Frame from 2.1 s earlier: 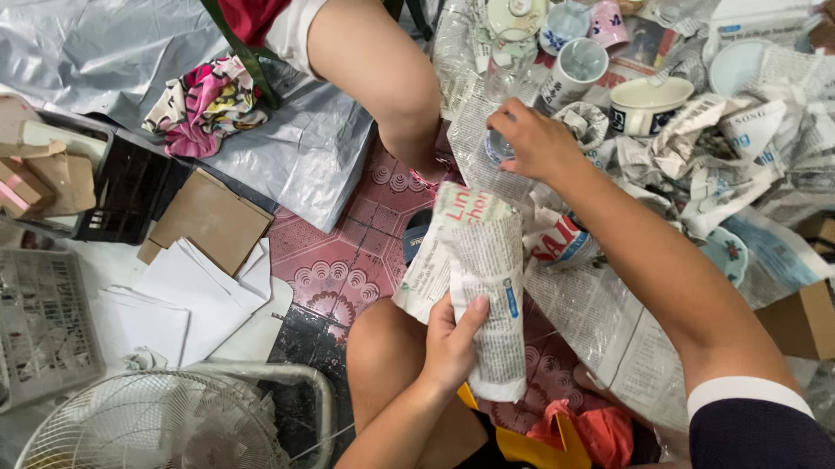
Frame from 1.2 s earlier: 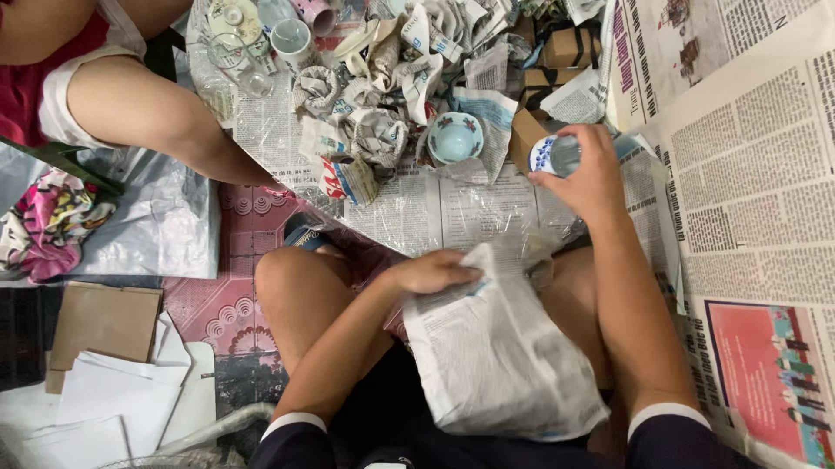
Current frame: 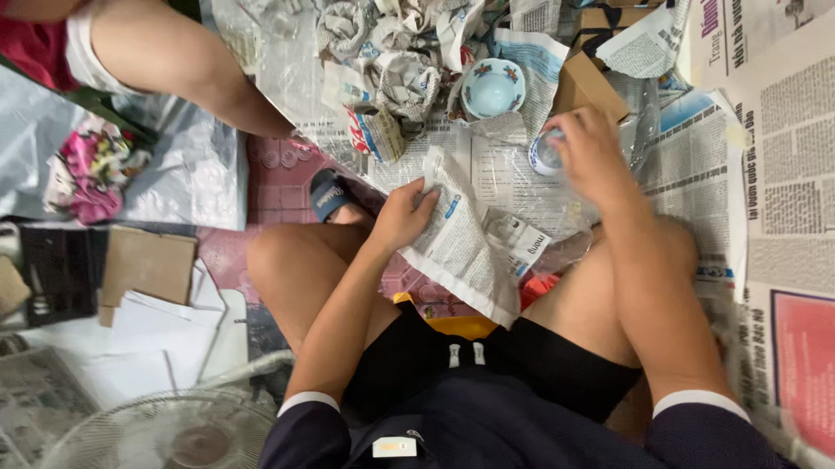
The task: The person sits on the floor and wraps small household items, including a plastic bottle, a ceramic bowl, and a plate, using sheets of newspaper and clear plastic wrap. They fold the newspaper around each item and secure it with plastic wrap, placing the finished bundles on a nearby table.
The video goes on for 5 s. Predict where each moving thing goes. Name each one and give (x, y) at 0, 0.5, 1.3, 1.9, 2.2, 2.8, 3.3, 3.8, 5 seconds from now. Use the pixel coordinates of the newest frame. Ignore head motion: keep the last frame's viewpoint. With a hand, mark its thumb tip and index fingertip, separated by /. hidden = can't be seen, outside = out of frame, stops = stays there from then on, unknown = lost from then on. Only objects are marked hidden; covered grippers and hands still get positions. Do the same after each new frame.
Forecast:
small blue and white ceramic cup: (547, 152) (562, 148) (562, 148) (562, 148) (562, 148) (562, 148) (555, 146) (549, 137) (459, 183)
newspaper sheet with red headline lettering: (467, 241) (473, 246) (463, 248) (455, 235) (450, 244) (460, 205) (461, 210) (458, 204) (467, 199)
left hand: (437, 194)/(439, 190) (423, 193)/(413, 195) (410, 195)/(397, 187) (415, 190)/(404, 177) (404, 206)/(398, 194) (402, 187)/(384, 168) (476, 221)/(475, 181) (477, 211)/(468, 171) (421, 173)/(412, 165)
right hand: (549, 140)/(550, 125) (653, 121)/(666, 103) (627, 103)/(633, 88) (491, 228)/(484, 195) (487, 220)/(479, 185) (504, 170)/(503, 162) (543, 163)/(560, 123) (556, 142)/(570, 119) (531, 162)/(558, 127)

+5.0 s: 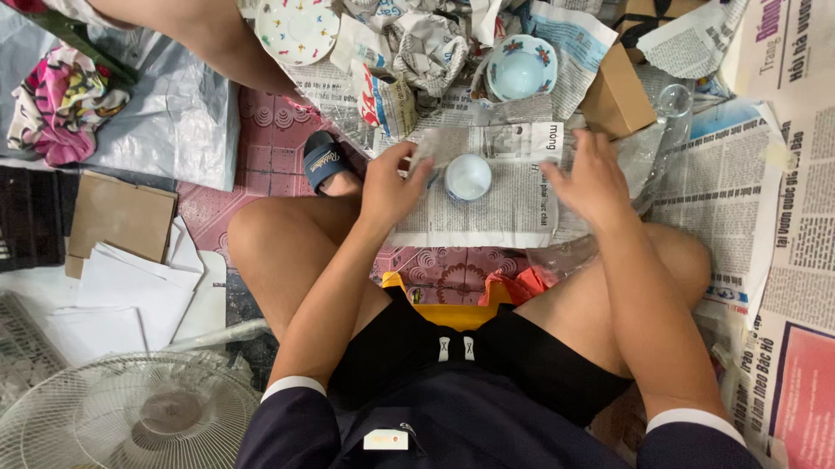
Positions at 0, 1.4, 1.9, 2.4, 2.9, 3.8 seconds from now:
newspaper sheet with red headline lettering: (472, 195) (465, 211) (470, 208) (467, 210) (463, 208) (468, 201)
left hand: (429, 163)/(419, 153) (464, 179)/(474, 166) (467, 165)/(469, 159) (469, 165)/(471, 159) (430, 223)/(438, 211) (469, 203)/(454, 205)
right hand: (543, 165)/(576, 131) (503, 246)/(497, 188) (497, 214)/(508, 218) (491, 222)/(467, 201) (491, 215)/(477, 202) (481, 216)/(471, 194)

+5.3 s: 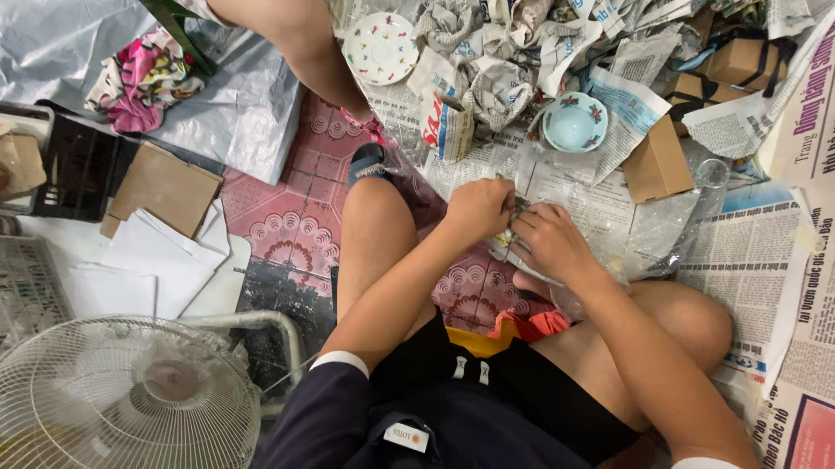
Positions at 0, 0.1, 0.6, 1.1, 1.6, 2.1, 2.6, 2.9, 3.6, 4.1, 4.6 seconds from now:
newspaper sheet with red headline lettering: (511, 221) (509, 227) (521, 215) (557, 183) (580, 120) (584, 115) stops
left hand: (504, 208)/(504, 206) (510, 208)/(505, 204) (521, 194)/(518, 186) (542, 209)/(554, 185) (545, 228)/(559, 208) (538, 241)/(543, 233) (536, 247)/(541, 241) (534, 251)/(539, 245) (421, 340)/(418, 336) (427, 281)/(433, 269) (575, 364)/(587, 347)
right hand: (514, 247)/(514, 231) (516, 245)/(516, 229) (530, 241)/(528, 225) (569, 213)/(566, 198) (589, 152)/(592, 134) (594, 157)/(588, 139) (652, 142)/(642, 130) (685, 131)/(684, 121) (575, 177)/(571, 168) (580, 179)/(574, 169) (623, 174)/(614, 162)

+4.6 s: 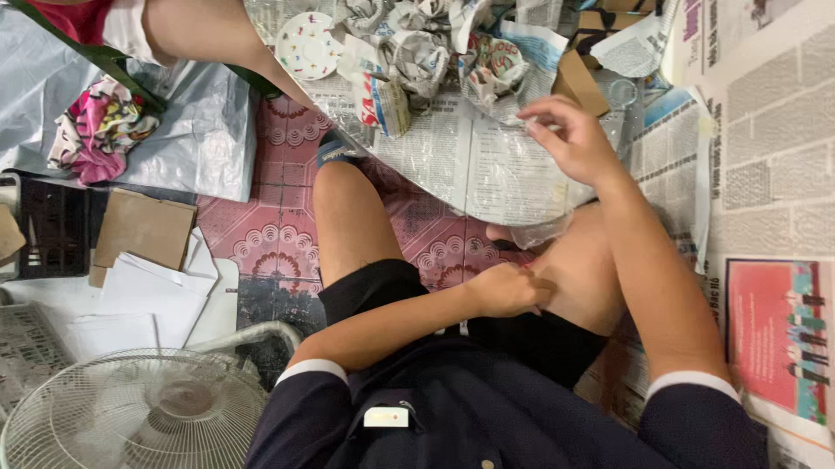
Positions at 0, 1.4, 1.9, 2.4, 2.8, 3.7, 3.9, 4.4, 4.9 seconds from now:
small white plate with colorful pattern: (309, 46) (309, 46) (309, 46) (309, 46) (309, 46) (309, 46) (309, 46) (320, 77) (241, 56)
left hand: (539, 315)/(546, 297) (422, 168)/(410, 170) (352, 129)/(360, 144) (346, 117)/(362, 143) (344, 115)/(361, 139) (344, 118)/(361, 139) (331, 116)/(349, 138) (330, 109)/(350, 118) (269, 110)/(294, 123)
right hand: (530, 127)/(522, 119) (426, 157)/(450, 157) (356, 192)/(357, 188) (337, 192)/(344, 189) (350, 129)/(342, 58) (345, 125)/(359, 37) (347, 140)/(350, 70) (367, 161)/(364, 104) (477, 196)/(484, 149)

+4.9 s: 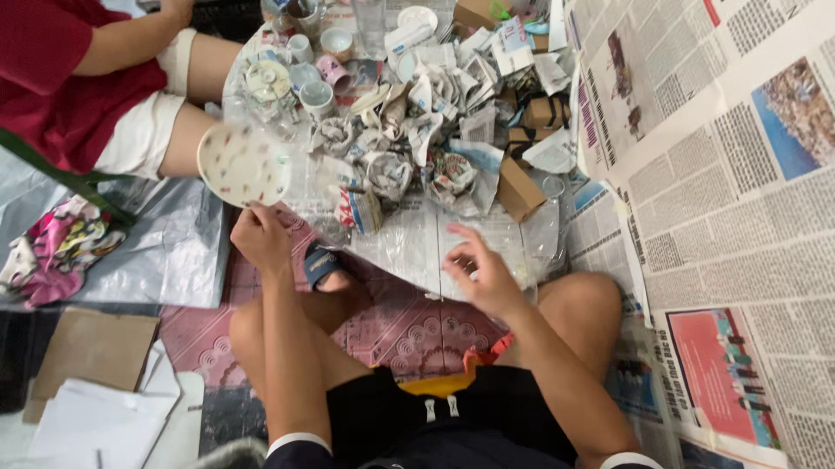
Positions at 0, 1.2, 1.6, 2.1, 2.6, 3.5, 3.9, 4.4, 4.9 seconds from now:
small white plate with colorful pattern: (243, 164) (458, 224) (447, 171) (456, 190) stops
newspaper sheet with blue headline lettering: (478, 126) (478, 126) (478, 140) (491, 163) (454, 236) (424, 231) (408, 244) (424, 217) (429, 222)
left hand: (259, 205)/(280, 215) (461, 270)/(451, 270) (450, 266)/(454, 252) (431, 238)/(434, 234) (433, 247)/(435, 241) (414, 230)/(418, 215) (381, 220)/(380, 219) (411, 250)/(400, 219) (438, 267)/(429, 223)
right hand: (447, 265)/(449, 227) (487, 159)/(488, 142) (494, 153)/(483, 143) (518, 159)/(533, 129) (444, 227)/(454, 196) (413, 241)/(424, 211) (432, 229)/(431, 233) (469, 208)/(454, 208) (456, 228)/(450, 236)

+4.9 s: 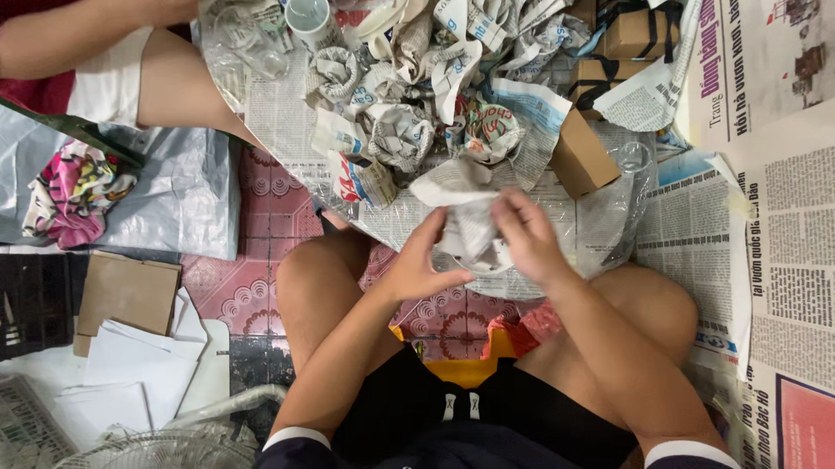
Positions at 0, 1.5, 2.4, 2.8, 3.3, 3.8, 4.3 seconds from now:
small white plate with colorful pattern: (488, 258) (492, 209) (513, 213) (488, 222) (448, 248) (453, 231) (453, 231)
newspaper sheet with blue headline lettering: (463, 208) (450, 265) (463, 266) (420, 236) (445, 245) (472, 232) (481, 233)
left hand: (473, 272)/(463, 208) (394, 241)/(397, 241) (407, 238)/(406, 234) (404, 221)/(404, 215) (395, 229)/(385, 224) (422, 237)/(427, 223) (439, 257)/(447, 231)
right hand: (499, 209)/(490, 216) (521, 219)/(533, 204) (551, 195)/(559, 189) (541, 213)/(536, 198) (477, 231)/(477, 224) (489, 225)/(485, 204) (502, 225)/(511, 209)

